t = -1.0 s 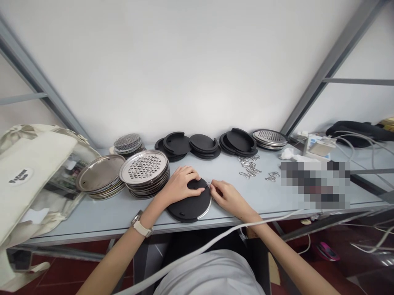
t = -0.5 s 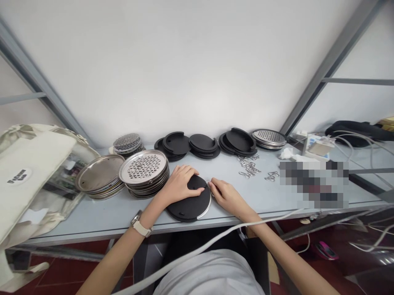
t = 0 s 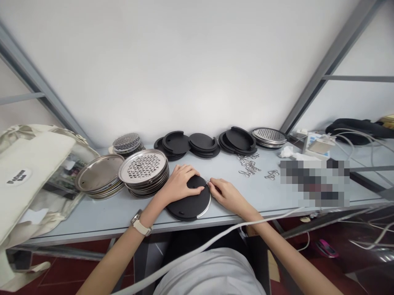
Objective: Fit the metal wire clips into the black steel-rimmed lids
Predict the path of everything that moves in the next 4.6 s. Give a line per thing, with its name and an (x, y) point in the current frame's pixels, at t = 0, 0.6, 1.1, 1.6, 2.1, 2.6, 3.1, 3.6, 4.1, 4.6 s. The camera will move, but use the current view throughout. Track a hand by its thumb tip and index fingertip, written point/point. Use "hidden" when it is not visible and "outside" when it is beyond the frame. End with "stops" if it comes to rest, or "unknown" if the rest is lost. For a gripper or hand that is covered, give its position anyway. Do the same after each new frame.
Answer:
left hand: (203, 188)/(200, 179) (203, 191)/(202, 181) (203, 191)/(203, 181) (204, 191)/(200, 182) (204, 192)/(200, 181) (203, 191)/(201, 181) (204, 191)/(209, 183) stops

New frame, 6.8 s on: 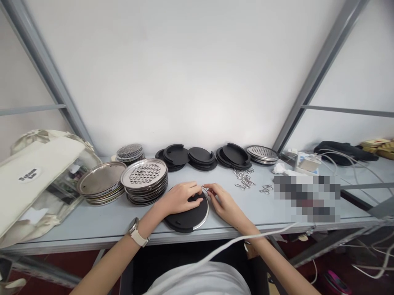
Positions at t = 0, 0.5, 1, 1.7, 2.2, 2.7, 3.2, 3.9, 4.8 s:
right hand: (210, 193)/(202, 189) (208, 196)/(199, 190) (207, 197)/(200, 193) (211, 199)/(197, 190) (207, 198)/(196, 192) (207, 196)/(197, 191) (208, 195)/(201, 193) (207, 196)/(207, 198) (207, 196)/(211, 204)

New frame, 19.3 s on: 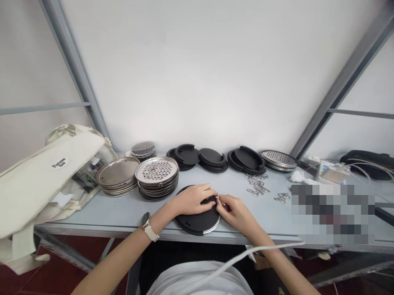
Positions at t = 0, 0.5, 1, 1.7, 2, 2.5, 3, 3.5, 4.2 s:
right hand: (218, 202)/(225, 212) (218, 202)/(225, 212) (218, 203)/(226, 212) (218, 203)/(226, 213) (218, 203)/(226, 213) (217, 199)/(221, 210) (218, 198)/(219, 208) (218, 197)/(219, 206) (219, 196)/(222, 207)

